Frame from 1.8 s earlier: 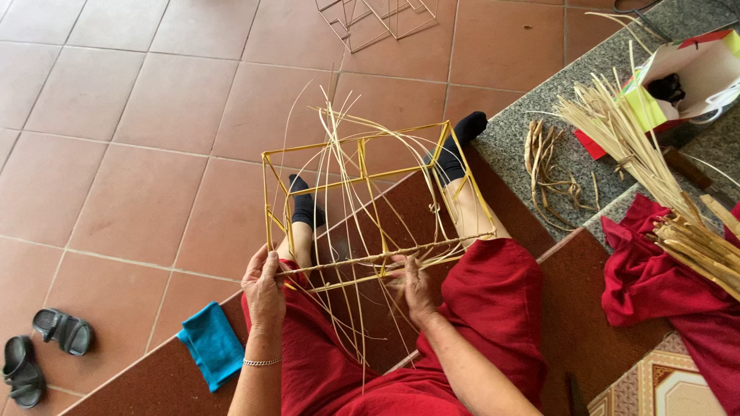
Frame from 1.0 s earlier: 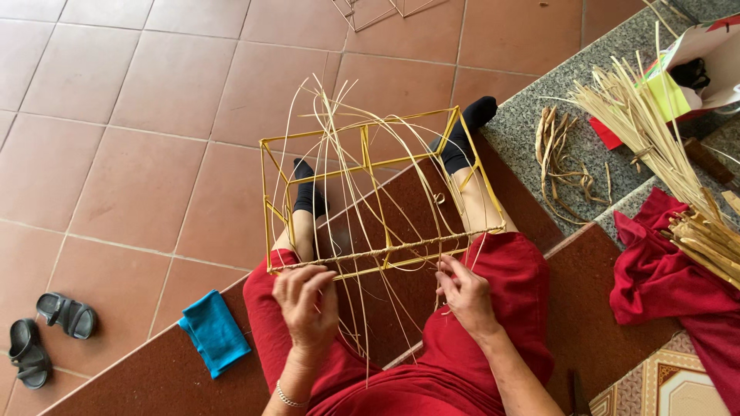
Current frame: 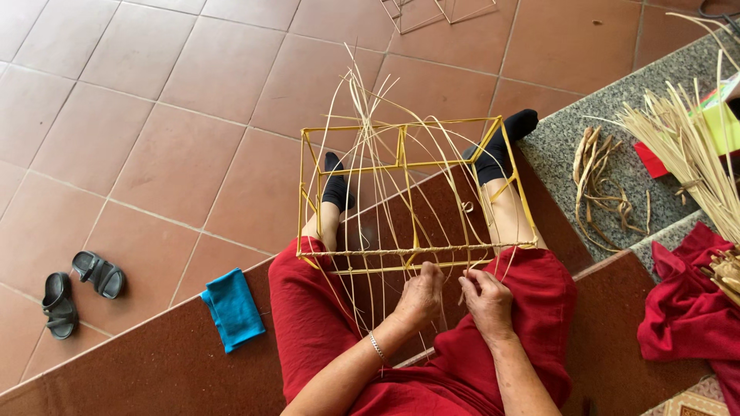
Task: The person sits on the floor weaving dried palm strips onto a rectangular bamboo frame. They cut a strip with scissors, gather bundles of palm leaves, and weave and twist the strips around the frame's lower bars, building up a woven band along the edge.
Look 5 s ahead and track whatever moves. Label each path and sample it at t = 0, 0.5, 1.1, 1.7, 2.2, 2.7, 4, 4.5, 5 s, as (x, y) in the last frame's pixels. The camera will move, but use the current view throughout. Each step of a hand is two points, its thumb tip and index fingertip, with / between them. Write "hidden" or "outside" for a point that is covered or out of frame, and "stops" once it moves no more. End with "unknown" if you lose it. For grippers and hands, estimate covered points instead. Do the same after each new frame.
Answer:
yellow rectangular frame with thin strips: (410, 199) (412, 200) (408, 196) (397, 187) (412, 197) (414, 196) (408, 192) (415, 193) (417, 194)
dark metal scissors: outside outside outside outside outside (574, 322) (424, 260) (436, 306) (438, 308)
left hand: (439, 272)/(436, 277) (342, 281)/(343, 273) (363, 241)/(362, 241) (324, 236)/(324, 237) (335, 239)/(338, 241) (348, 239)/(350, 240) (349, 279)/(354, 265) (388, 285)/(387, 280) (394, 284)/(393, 270)
right hand: (463, 279)/(468, 273) (417, 284)/(415, 275) (474, 292)/(472, 285) outside outside (610, 369)/(536, 302) (428, 249)/(402, 247) (423, 304)/(416, 296) (426, 308)/(422, 296)

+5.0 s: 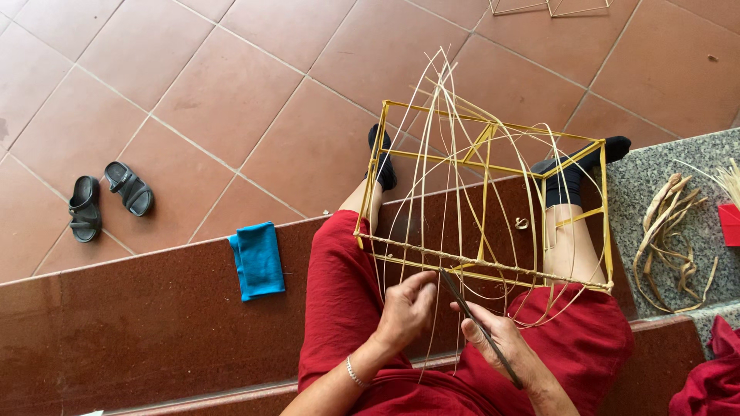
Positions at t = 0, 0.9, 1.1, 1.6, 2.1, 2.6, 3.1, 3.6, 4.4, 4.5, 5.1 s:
yellow rectangular frame with thin strips: (486, 201) (485, 201) (485, 201) (484, 202) (484, 201) (482, 202) (483, 201) (484, 201) (482, 201) (482, 200) (469, 196)
dark metal scissors: (476, 324) (466, 315) (460, 304) (453, 304) (476, 338) (467, 367) (428, 356) (408, 339) (514, 365) (518, 365) (546, 373)
left hand: (434, 286)/(434, 271) (408, 275)/(413, 279) (411, 276)/(416, 281) (394, 274)/(399, 280) (348, 289)/(348, 286) (392, 301)/(392, 302) (365, 296)/(367, 289) (367, 298)/(370, 296) (400, 317)/(399, 306) (411, 320)/(409, 310) (485, 291)/(488, 277)
right hand: (465, 322)/(457, 305) (454, 305)/(435, 305) (452, 293)/(432, 298) (442, 297)/(433, 287) (473, 335)/(449, 317) (476, 353)/(443, 340) (420, 347)/(404, 342) (400, 325)/(389, 333) (525, 360)/(489, 335) (523, 357)/(492, 337) (523, 360)/(516, 344)

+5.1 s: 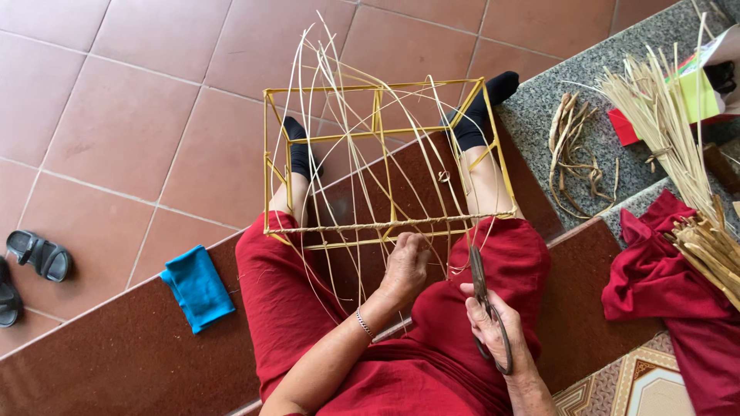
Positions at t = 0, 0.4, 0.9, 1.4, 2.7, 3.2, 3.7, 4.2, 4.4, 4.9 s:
dark metal scissors: (486, 307) (465, 311) (454, 300) (468, 302) hidden (560, 309) stops
left hand: (424, 250)/(424, 236) (418, 264)/(422, 264) (411, 264)/(412, 265) (401, 270)/(406, 283) (261, 221)/(280, 227) (262, 222)/(281, 226) (263, 224)/(278, 221) (270, 225)/(282, 225) (271, 225)/(285, 227) (280, 219)/(284, 212)
right hand: (468, 302)/(462, 289) (458, 306)/(442, 297) (442, 296)/(431, 288) (459, 295)/(440, 290) (550, 283)/(560, 274) (417, 256)/(413, 252) (419, 255)/(423, 248) (389, 247)/(390, 235) (385, 238)/(388, 235) (385, 236)/(387, 236)

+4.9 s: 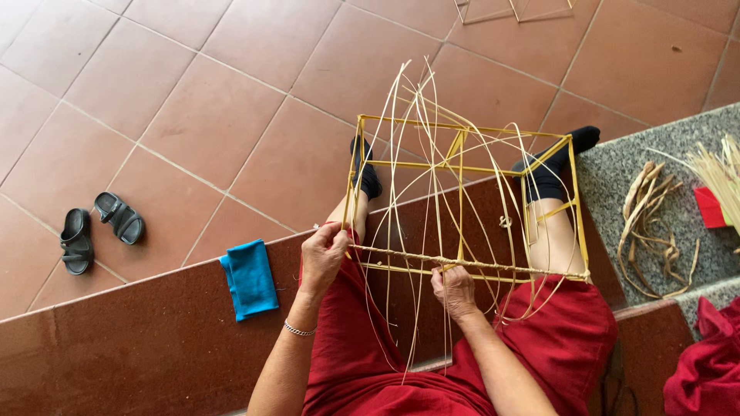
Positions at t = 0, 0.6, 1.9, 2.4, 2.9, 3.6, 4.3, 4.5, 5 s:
yellow rectangular frame with thin strips: (462, 202) (462, 198) (455, 203) (463, 201) (479, 142) (510, 156) (506, 116) (477, 123) (454, 149)
left hand: (343, 231)/(347, 226) (358, 176)/(359, 167) (337, 172)/(345, 172) (345, 170)/(347, 158) (315, 90)/(328, 90) (354, 93)/(362, 108) (337, 56)/(352, 69) (316, 89)/(326, 85) (331, 129)/(330, 118)
right hand: (434, 267)/(436, 268) (436, 263)/(437, 253) (571, 217)/(558, 222) (585, 221)/(563, 226) (630, 187)/(608, 191) (650, 220)/(650, 211) (607, 205)/(603, 181) (610, 220)/(622, 188) (575, 212)/(579, 185)

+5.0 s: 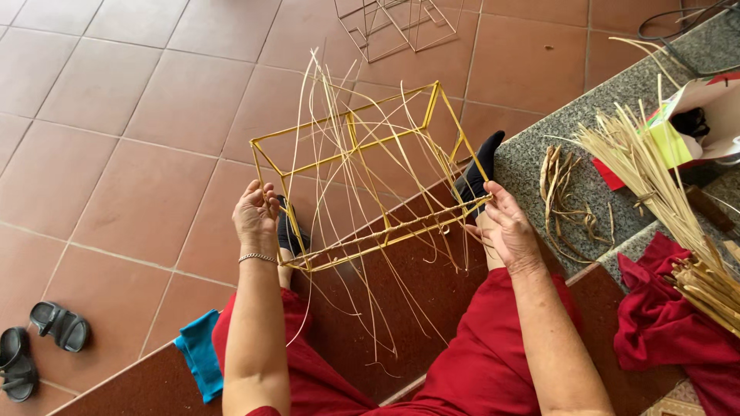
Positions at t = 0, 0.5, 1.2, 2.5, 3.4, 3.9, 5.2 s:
yellow rectangular frame with thin strips: (368, 179) (367, 197) (377, 205) (335, 207) (344, 193) (353, 174) (353, 174)
bundle of thick tan palm strips: (708, 291) (708, 291) (708, 291) outside outside outside outside
left hand: (257, 185)/(255, 174) (271, 204)/(265, 199) (296, 219)/(286, 207) (297, 239)/(291, 233) (341, 229)/(337, 218) (492, 279)/(506, 246) (493, 204)/(494, 203)
right hand: (490, 208)/(488, 183) (479, 213)/(479, 199) (458, 242)/(495, 229) (732, 318)/(736, 315) outside (721, 411)/outside outside

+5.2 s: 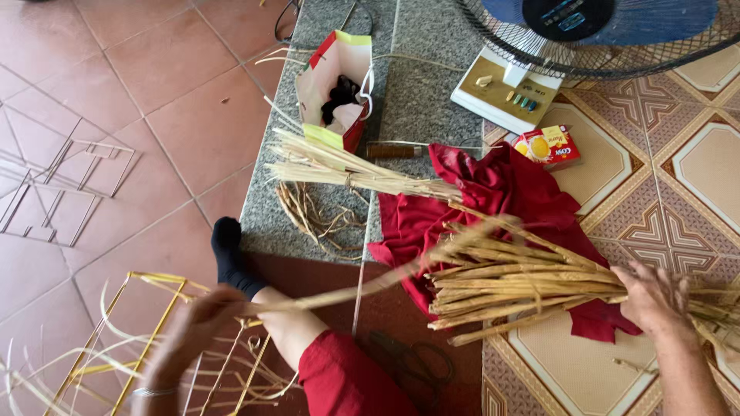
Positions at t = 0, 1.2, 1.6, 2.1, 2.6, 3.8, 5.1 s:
yellow rectangular frame with thin strips: (156, 347) (156, 347) (156, 347) (156, 347) (156, 347) (156, 347) (221, 311)
bundle of thick tan palm strips: (567, 289) (469, 250) (469, 250) (469, 250) (469, 250) (469, 250) hidden
bundle of thin pale strips: (353, 173) (353, 173) (353, 173) (353, 173) (352, 176) (361, 239) (361, 239)
single thick tan palm strip: (370, 285) (417, 303) (423, 303) (430, 302) (437, 320) outside outside
left hand: (241, 309)/(244, 305) (413, 298)/(405, 289) (413, 294)/(408, 286) (413, 285)/(408, 279) (411, 299)/(406, 297) outside outside
right hand: (621, 304)/(616, 268) (486, 82)/(496, 85) (485, 82)/(500, 74) (444, 139)/(445, 137) (401, 204)/(401, 176) outside outside

